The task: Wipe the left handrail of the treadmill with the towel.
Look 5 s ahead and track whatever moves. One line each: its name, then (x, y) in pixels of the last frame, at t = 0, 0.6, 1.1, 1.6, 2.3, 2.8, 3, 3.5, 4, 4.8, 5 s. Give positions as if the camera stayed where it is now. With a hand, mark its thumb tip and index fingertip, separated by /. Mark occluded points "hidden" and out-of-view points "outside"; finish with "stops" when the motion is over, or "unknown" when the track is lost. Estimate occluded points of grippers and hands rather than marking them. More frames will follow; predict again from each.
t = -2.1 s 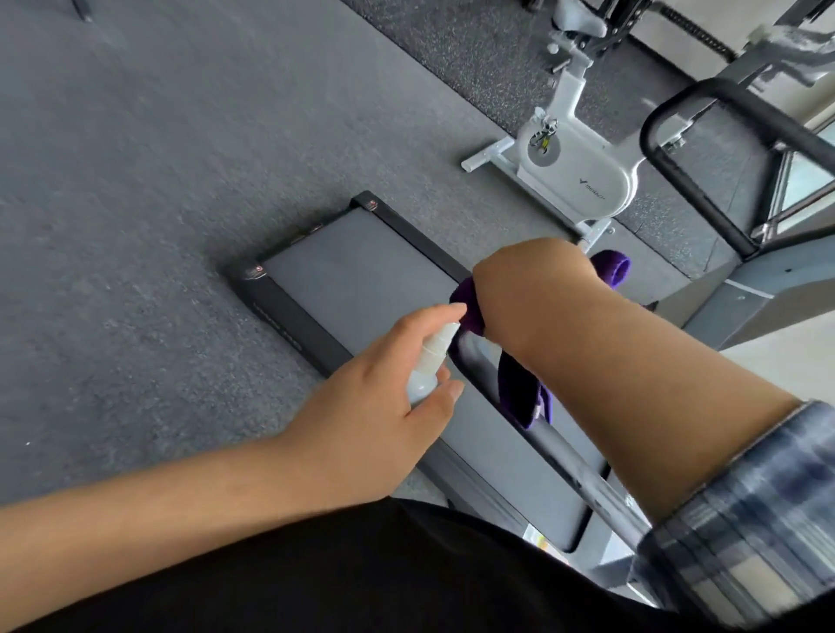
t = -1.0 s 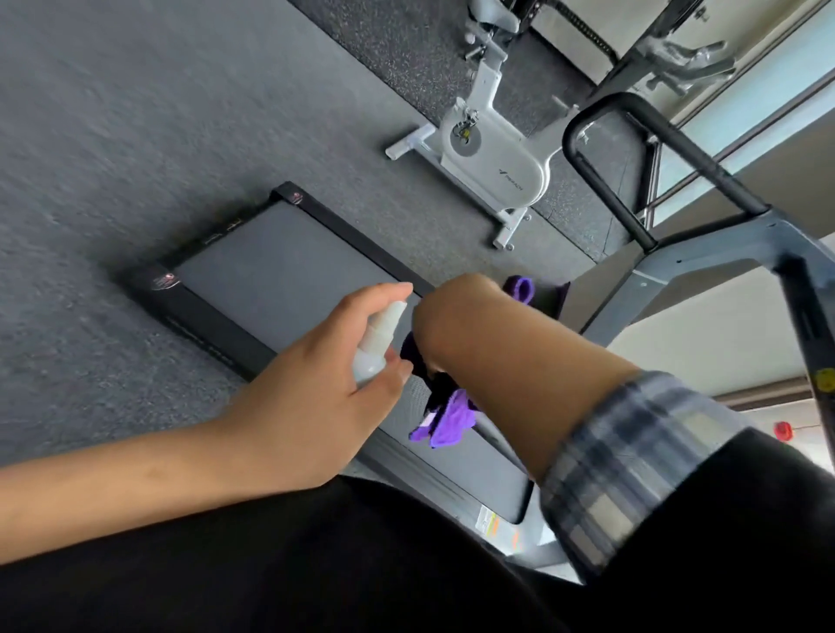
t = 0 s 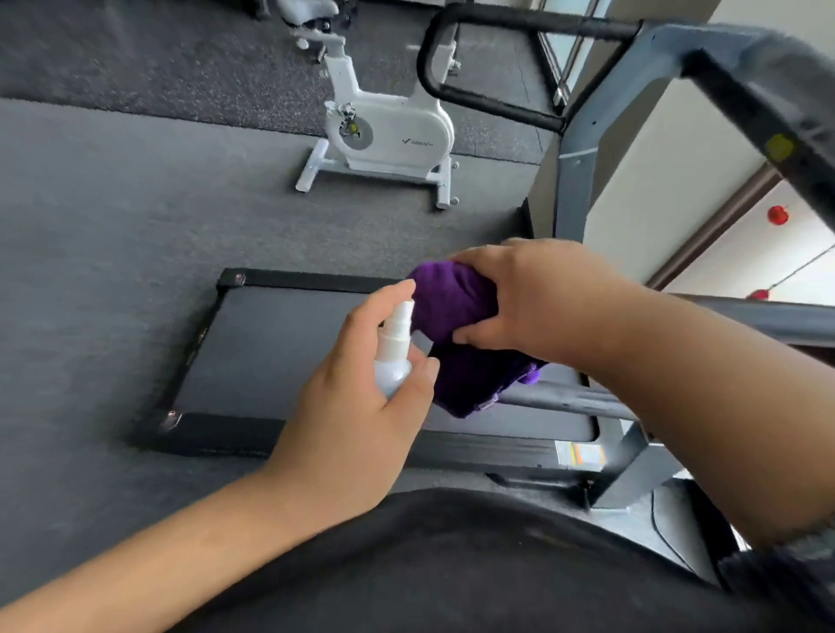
purple towel: (463, 333) (588, 306) (496, 283) (725, 336) (680, 333) (830, 354) (771, 357) (786, 353) (589, 327) (413, 296) (406, 306)
small white spray bottle: (393, 355) (431, 345) (598, 382) (705, 419) (797, 447) outside (823, 492) outside (665, 447) (285, 426) (263, 432)
left hand: (432, 365)/(428, 299) (464, 366)/(481, 299) (635, 413)/(625, 309) (727, 451)/(764, 362) (776, 473)/outside (831, 499)/outside (799, 502)/outside outside (684, 455)/(713, 381) (327, 443)/(322, 355) (306, 452)/(306, 362)
right hand: (451, 337)/(445, 261) (526, 314)/(535, 276) (451, 331)/(408, 296) (699, 352)/(711, 263) (665, 339)/(669, 269) (800, 353)/(823, 300) (743, 356)/(763, 292) (764, 358)/(775, 285) (558, 342)/(589, 279) (348, 368)/(352, 357) (339, 369)/(343, 359)

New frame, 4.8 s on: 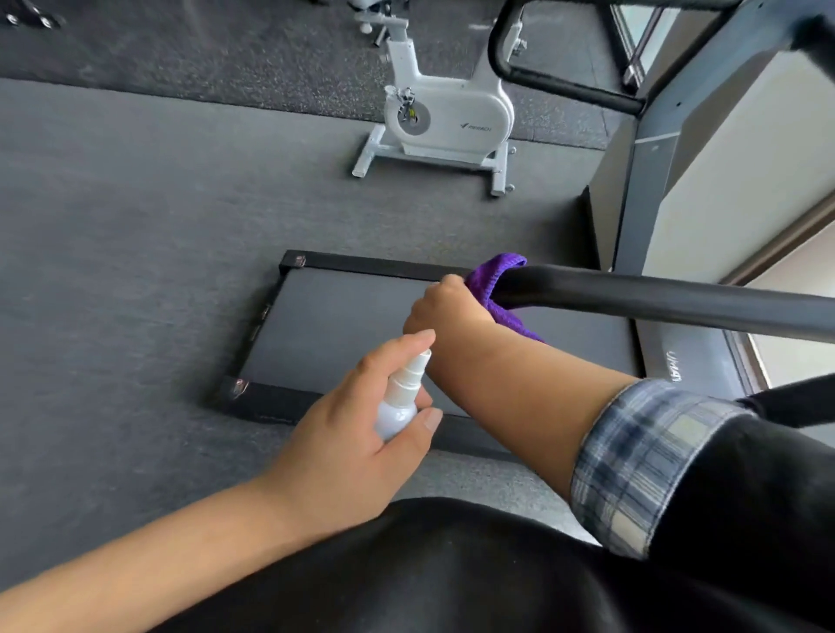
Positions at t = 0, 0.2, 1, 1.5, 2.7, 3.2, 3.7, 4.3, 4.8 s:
purple towel: (493, 285) (485, 295) (559, 461) (765, 435) (715, 423) (626, 399) (668, 411) (462, 357) (484, 347)
small white spray bottle: (401, 398) (384, 401) (510, 420) (689, 428) (798, 479) (740, 468) (708, 465) (527, 434) (414, 409)
left hand: (434, 417)/(439, 336) (417, 423)/(427, 341) (526, 444)/(578, 395) (692, 451)/(770, 396) (791, 487)/outside (726, 478)/(791, 424) (702, 479)/(755, 417) (536, 451)/(577, 392) (434, 435)/(463, 367)
right hand: (426, 351)/(429, 340) (416, 351)/(419, 341) (573, 426)/(587, 411) outside/(816, 403) (732, 433)/(705, 375) (625, 416)/(632, 371) (659, 427)/(661, 355) (458, 358)/(467, 311) (513, 319)/(522, 301)

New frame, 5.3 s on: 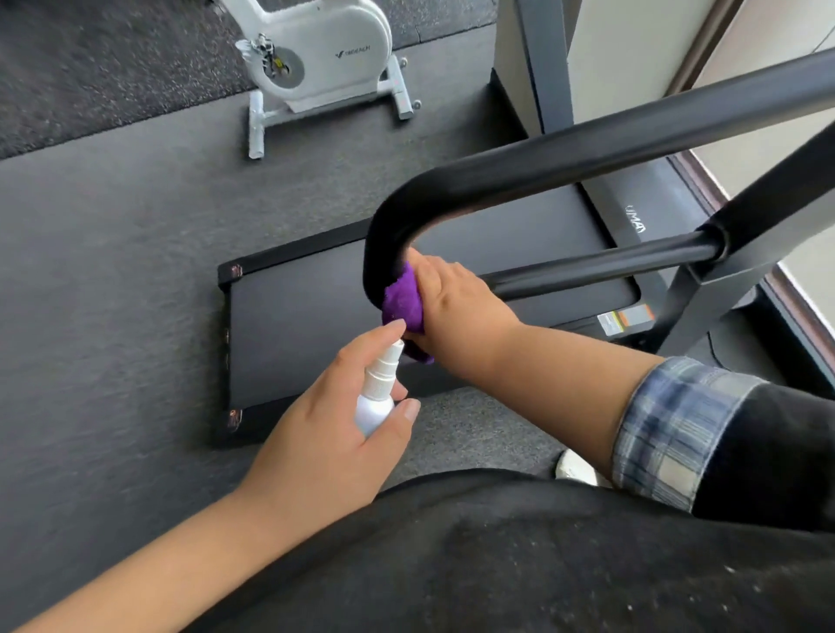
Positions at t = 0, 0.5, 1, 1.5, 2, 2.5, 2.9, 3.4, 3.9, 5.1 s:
purple towel: (404, 303) (501, 293) (419, 317) (497, 318) (447, 312) (621, 273) (661, 278) (506, 315) (440, 293) (564, 293)
small white spray bottle: (378, 390) (318, 415) (348, 420) (327, 422) (442, 373) (656, 282) (684, 272) (522, 326) (467, 320) (548, 325)
left hand: (414, 406)/(420, 337) (364, 426)/(351, 360) (389, 428)/(380, 365) (376, 434)/(358, 366) (470, 386)/(480, 318) (672, 304)/(704, 217) (695, 292)/(722, 203) (551, 338)/(548, 259) (495, 342)/(499, 261) (573, 343)/(575, 265)
right hand: (403, 325)/(393, 257) (496, 318)/(492, 250) (421, 339)/(408, 263) (473, 321)/(480, 243) (463, 329)/(431, 262) (655, 297)/(620, 235) (670, 274)/(652, 241) (485, 316)/(466, 279) (428, 314)/(419, 280) (557, 307)/(541, 261)

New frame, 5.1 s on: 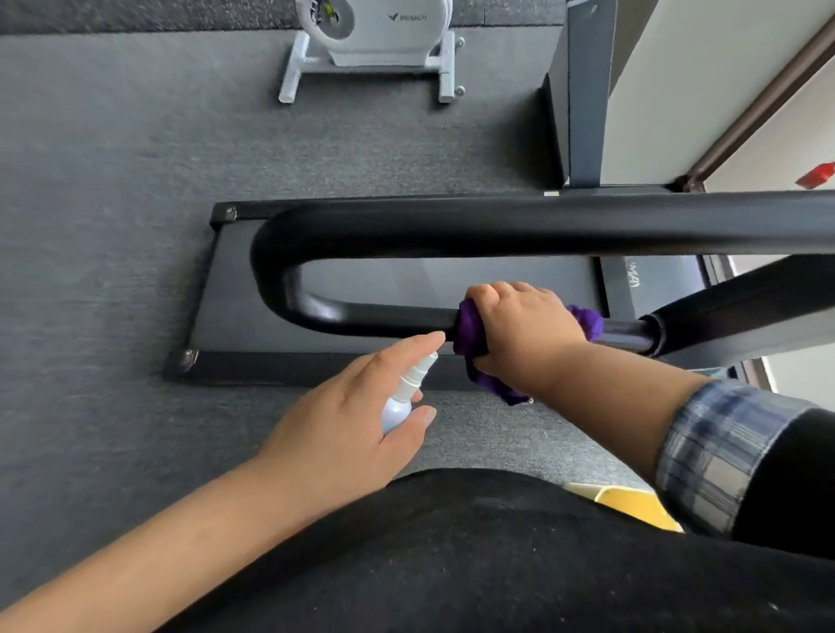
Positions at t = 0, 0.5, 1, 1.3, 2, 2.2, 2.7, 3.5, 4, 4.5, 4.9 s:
purple towel: (485, 346) (317, 314) (383, 329) (511, 348) (543, 448) (583, 441) (674, 456) (669, 450) (603, 371) (503, 356) (528, 345)
small white spray bottle: (404, 394) (269, 392) (324, 385) (399, 373) (389, 321) (396, 316) (570, 309) (452, 304) (450, 401) (437, 429) (426, 415)
left hand: (432, 416)/(444, 343) (296, 419)/(313, 339) (347, 413)/(366, 338) (419, 401)/(447, 334) (383, 343)/(392, 301) (391, 337)/(400, 295) (549, 329)/(571, 289) (447, 324)/(453, 280) (463, 410)/(455, 347) (451, 436)/(438, 373) (442, 420)/(432, 360)
right hand: (474, 358)/(474, 307) (295, 325)/(317, 294) (363, 346)/(358, 280) (506, 380)/(512, 301) (541, 460)/(516, 410) (580, 458)/(557, 409) (662, 476)/(647, 421) (657, 469)/(637, 410) (592, 372)/(601, 320) (481, 347)/(492, 309) (521, 368)/(537, 309)

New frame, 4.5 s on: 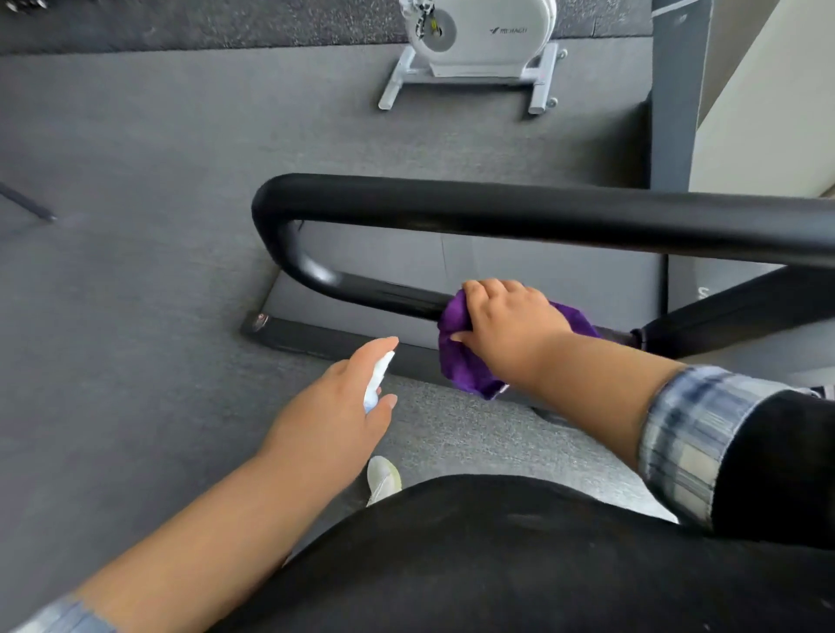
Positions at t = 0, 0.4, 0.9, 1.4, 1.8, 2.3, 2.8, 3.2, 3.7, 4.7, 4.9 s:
purple towel: (472, 342) (500, 336) (333, 300) (404, 309) (336, 283) (237, 234) (362, 293) (301, 265) (372, 299) (503, 336) (557, 347)
small white spray bottle: (377, 382) (374, 370) (304, 370) (275, 328) (252, 323) (228, 310) (270, 324) (242, 335) (287, 349) (453, 399) (482, 402)
left hand: (390, 392)/(388, 335) (388, 378)/(388, 324) (324, 385)/(327, 326) (293, 346)/(298, 290) (267, 344)/(286, 290) (236, 332)/(268, 283) (281, 339)/(313, 300) (258, 352)/(280, 306) (301, 369)/(330, 326) (468, 418)/(495, 354) (497, 418)/(523, 355)
right hand: (449, 328)/(472, 298) (486, 355)/(518, 305) (307, 304)/(338, 263) (384, 329)/(412, 267) (302, 290)/(349, 258) (222, 224)/(223, 176) (346, 309)/(361, 248) (263, 265)/(307, 235) (371, 317)/(370, 254) (522, 370)/(491, 282) (573, 375)/(562, 293)

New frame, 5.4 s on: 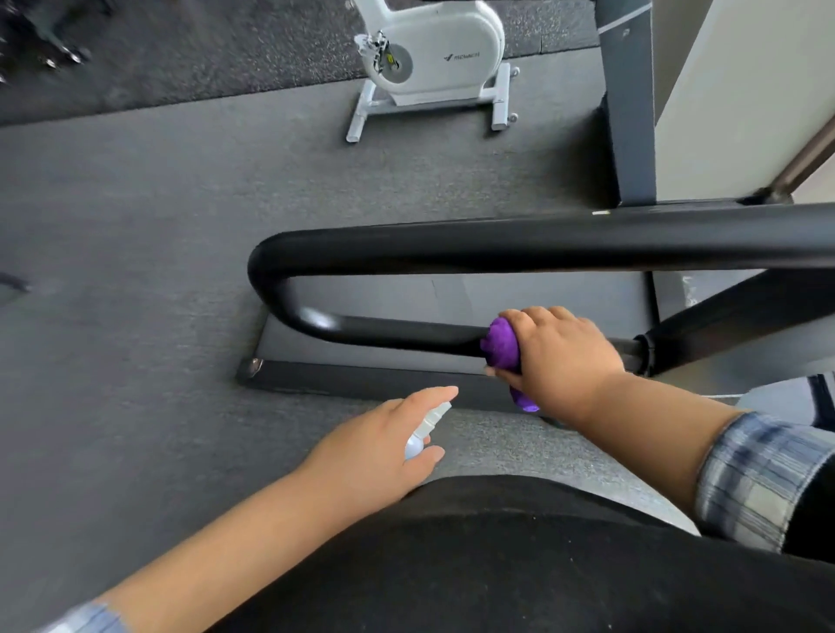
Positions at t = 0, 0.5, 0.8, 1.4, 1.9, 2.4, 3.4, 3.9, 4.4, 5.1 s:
purple towel: (506, 352) (367, 334) (331, 323) (274, 301) (340, 330) (479, 345) (582, 358) (486, 356) (511, 352) (377, 303)
small white spray bottle: (424, 431) (310, 419) (282, 399) (249, 392) (304, 388) (286, 385) (340, 388) (396, 401) (330, 403) (301, 404)
left hand: (440, 444)/(451, 381) (327, 432)/(337, 377) (298, 414)/(315, 361) (268, 410)/(282, 357) (320, 405)/(346, 361) (304, 403)/(325, 358) (351, 420)/(379, 371) (405, 429)/(441, 380) (348, 431)/(365, 378) (317, 432)/(338, 379)
right hand: (483, 367)/(500, 319) (343, 351)/(368, 298) (306, 307)/(318, 296) (250, 309)/(228, 275) (342, 343)/(327, 281) (461, 363)/(476, 297) (587, 376)/(589, 315) (500, 359)/(484, 307) (491, 371)/(514, 303) (371, 346)/(353, 284)

